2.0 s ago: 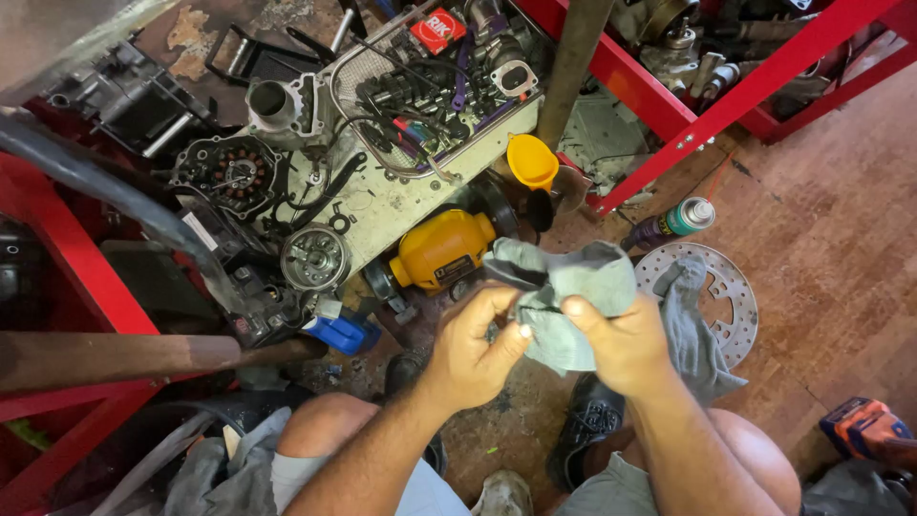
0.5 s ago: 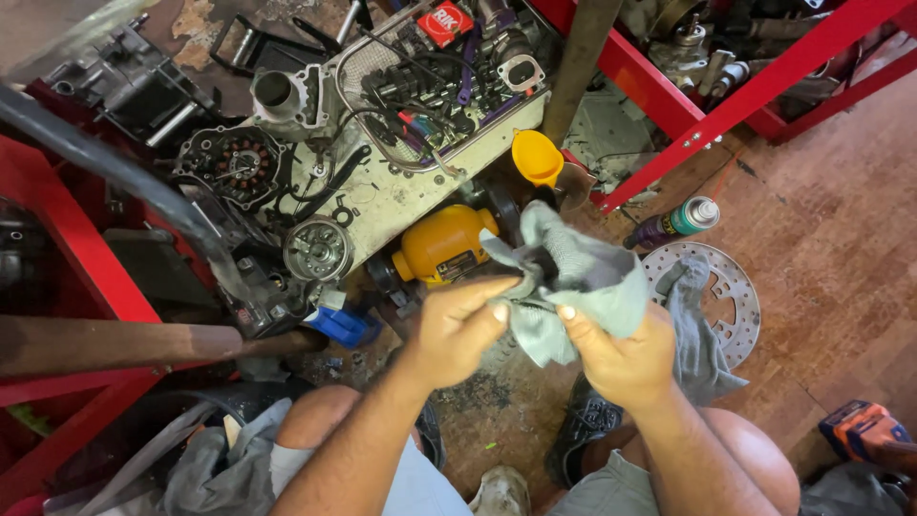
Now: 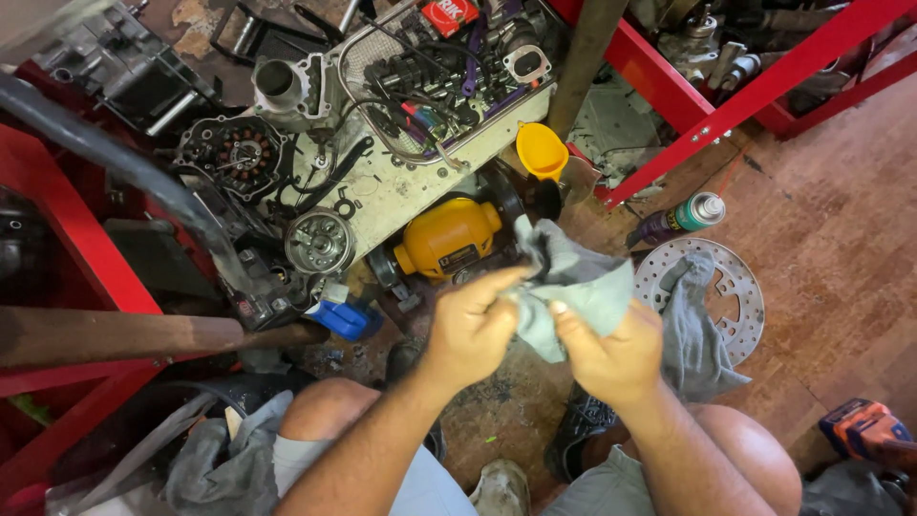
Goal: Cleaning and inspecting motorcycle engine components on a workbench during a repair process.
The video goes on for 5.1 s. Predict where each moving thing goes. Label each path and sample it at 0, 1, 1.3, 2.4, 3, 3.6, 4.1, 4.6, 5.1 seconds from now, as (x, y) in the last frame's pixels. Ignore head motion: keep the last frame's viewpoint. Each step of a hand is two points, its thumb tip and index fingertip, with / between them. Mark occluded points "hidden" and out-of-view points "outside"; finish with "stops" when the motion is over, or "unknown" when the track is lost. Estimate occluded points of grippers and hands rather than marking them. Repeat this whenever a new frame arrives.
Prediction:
grey cleaning rag: (570, 294) (572, 306) (565, 311) (553, 326) (559, 326) (590, 284) (583, 282) (588, 277) (579, 284)
small metal bracket: hidden hidden (539, 288) hidden hidden hidden (568, 296) (583, 275) hidden
left hand: (507, 304)/(530, 273) (528, 318)/(537, 298) (510, 300)/(528, 290) (516, 317)/(531, 296) (530, 322)/(496, 337) (499, 316)/(518, 293) (507, 290)/(503, 251) (552, 313)/(551, 276) (530, 288)/(539, 260)
right hand: (560, 297)/(562, 303) (550, 301)/(565, 320) (557, 312)/(577, 334) (550, 352)/(568, 330) (557, 320)/(562, 314) (606, 276)/(608, 267) (615, 273)/(619, 265) (606, 265)/(604, 250) (568, 290)/(576, 265)

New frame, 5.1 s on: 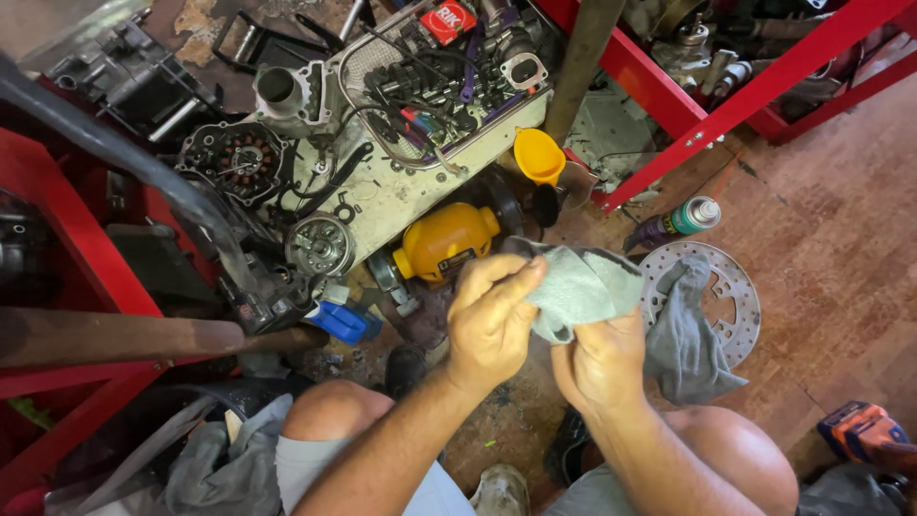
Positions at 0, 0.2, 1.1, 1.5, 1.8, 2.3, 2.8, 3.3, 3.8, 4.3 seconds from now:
grey cleaning rag: (580, 287) (581, 282) (578, 275) (581, 275) (583, 279) (575, 287) (572, 280) (546, 300) (563, 278) (558, 289)
left hand: (532, 291)/(541, 263) (544, 290)/(557, 281) (547, 282)/(543, 294) (520, 289)/(545, 276) (539, 294)/(539, 304) (536, 298)/(542, 295) (524, 283)/(533, 285) (537, 306)/(533, 311) (525, 298)/(519, 308) (538, 312)/(523, 321)
right hand: (569, 293)/(577, 268) (570, 291)/(576, 268) (580, 273)/(591, 257) (589, 276)/(598, 253) (573, 281)/(594, 269) (584, 282)/(589, 266) (593, 288)/(605, 261) (558, 308)/(557, 280) (577, 295)/(592, 263) (558, 292)/(548, 292)

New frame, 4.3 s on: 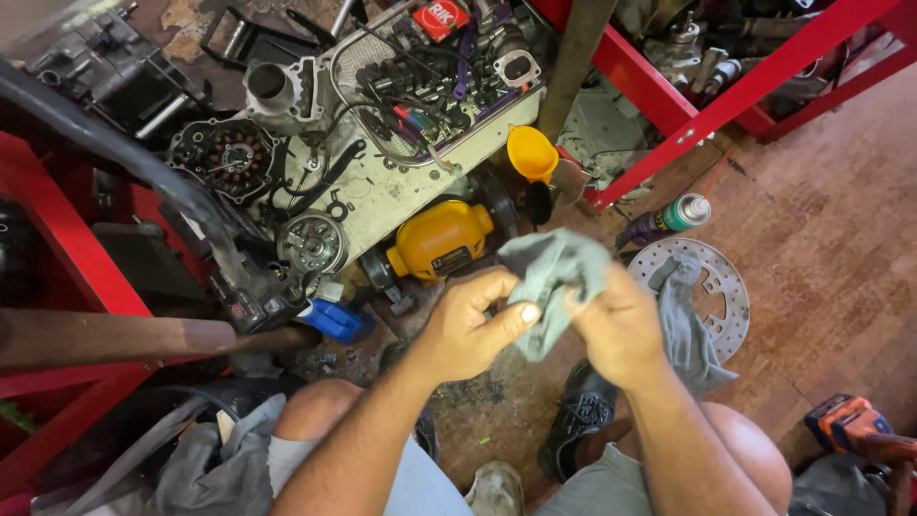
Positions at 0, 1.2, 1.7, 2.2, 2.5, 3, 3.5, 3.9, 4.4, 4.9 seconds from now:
grey cleaning rag: (555, 282) (546, 295) (573, 270) (568, 278) (566, 289) (566, 285) (579, 284) (547, 303) (560, 318) (569, 293)
small metal bracket: hidden hidden (552, 289) (541, 294) (535, 296) hidden hidden hidden hidden hidden
left hand: (535, 305)/(519, 315) (532, 290)/(526, 285) (512, 291)/(512, 283) (535, 303)/(532, 271) (502, 288)/(507, 304) (538, 298)/(534, 283) (542, 316)/(537, 274) (524, 329)/(544, 289) (532, 320)/(554, 293) (502, 308)/(501, 267)
right hand: (554, 285)/(545, 285) (547, 289)/(551, 295) (556, 265)/(567, 265) (548, 297)/(567, 295) (545, 308)/(571, 313) (560, 292)/(572, 313) (535, 302)/(556, 326) (538, 320)/(541, 318) (565, 312)/(569, 348) (582, 328)/(605, 307)

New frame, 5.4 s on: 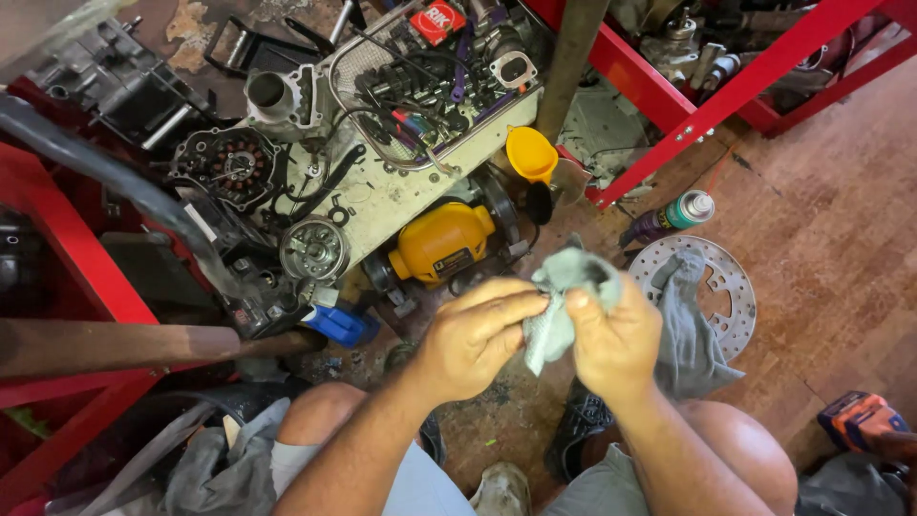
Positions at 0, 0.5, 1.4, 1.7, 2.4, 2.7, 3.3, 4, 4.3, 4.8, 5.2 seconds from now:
grey cleaning rag: (566, 297) (557, 299) (544, 296) (550, 295) (558, 300) (557, 303) (554, 312) (550, 312) (555, 312) (557, 300) (546, 312)
small metal bracket: hidden hidden hidden (523, 289) (545, 312) (549, 319) (541, 313) (533, 307) hidden hidden hidden
left hand: (526, 324)/(547, 300) (524, 314)/(529, 283) (524, 293)/(523, 275) (493, 289)/(511, 289) (528, 310)/(537, 317) (524, 326)/(538, 320) (531, 334)/(534, 297) (532, 326)/(530, 278) (527, 333)/(537, 297) (523, 317)/(522, 280) (539, 333)/(533, 295)
right hand: (579, 287)/(570, 282) (570, 291)/(574, 289) (541, 312)/(560, 297) (552, 297)/(567, 285) (563, 285)/(546, 284) (572, 286)/(552, 279) (569, 289)/(546, 286) (558, 305)/(550, 302) (572, 287)/(567, 294) (565, 285)/(572, 247) (549, 297)/(553, 300)

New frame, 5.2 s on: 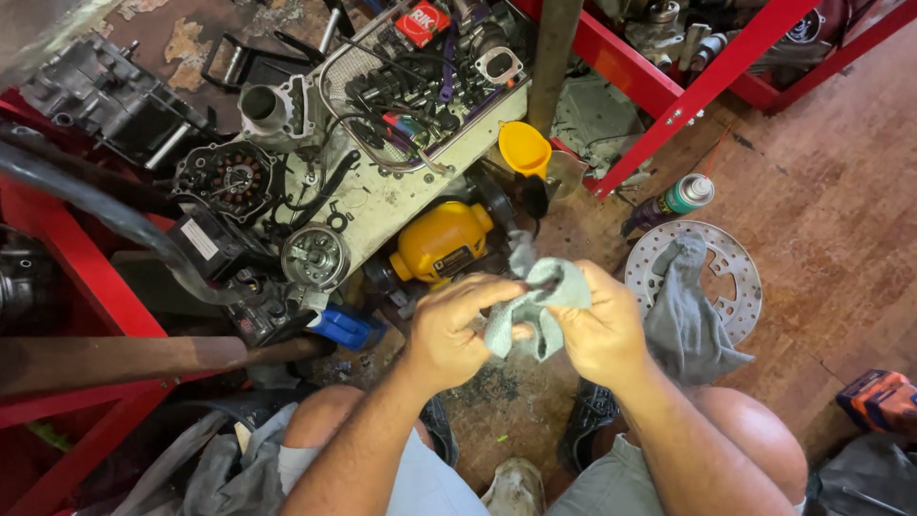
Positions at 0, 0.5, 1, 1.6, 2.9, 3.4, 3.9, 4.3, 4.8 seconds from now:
grey cleaning rag: (536, 304) (530, 304) (515, 312) (513, 305) (526, 334) (520, 343) (502, 301) (509, 328) (501, 336)
small metal bracket: hidden (508, 282) (515, 278) (522, 274) hidden (538, 282) (540, 299) stops
left hand: (529, 326)/(519, 288) (501, 312)/(482, 265) (506, 298)/(497, 285) (489, 306)/(494, 294) (496, 297)/(499, 284) (475, 293)/(477, 278) (499, 308)/(506, 270) (507, 303)/(505, 287) (500, 315)/(500, 286)
right hand: (541, 289)/(545, 292) (563, 288)/(605, 196) (517, 321)/(524, 272) (550, 298)/(540, 262) (568, 285)/(535, 263) (538, 314)/(540, 259) (534, 330)/(536, 271) (524, 323)/(530, 260) (537, 335)/(536, 267)

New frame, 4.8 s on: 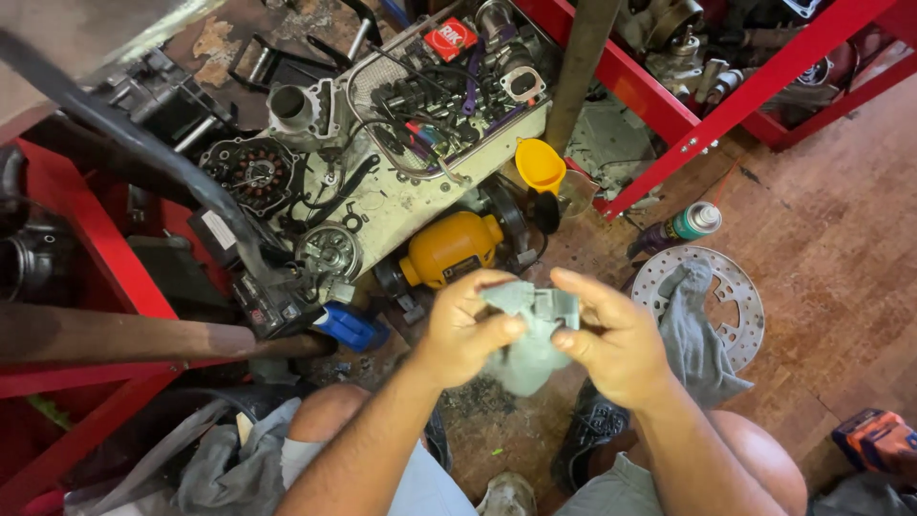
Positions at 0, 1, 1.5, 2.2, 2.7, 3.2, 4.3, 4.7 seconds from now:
grey cleaning rag: (521, 341) (529, 298) (393, 272) outside hidden hidden hidden hidden
small metal bracket: (555, 307) hidden hidden (689, 245) outside outside outside outside
left hand: (522, 320)/(523, 293) (525, 281)/(528, 270) unknown
right hand: (555, 343)/(558, 278) (544, 297)/(534, 255) unknown

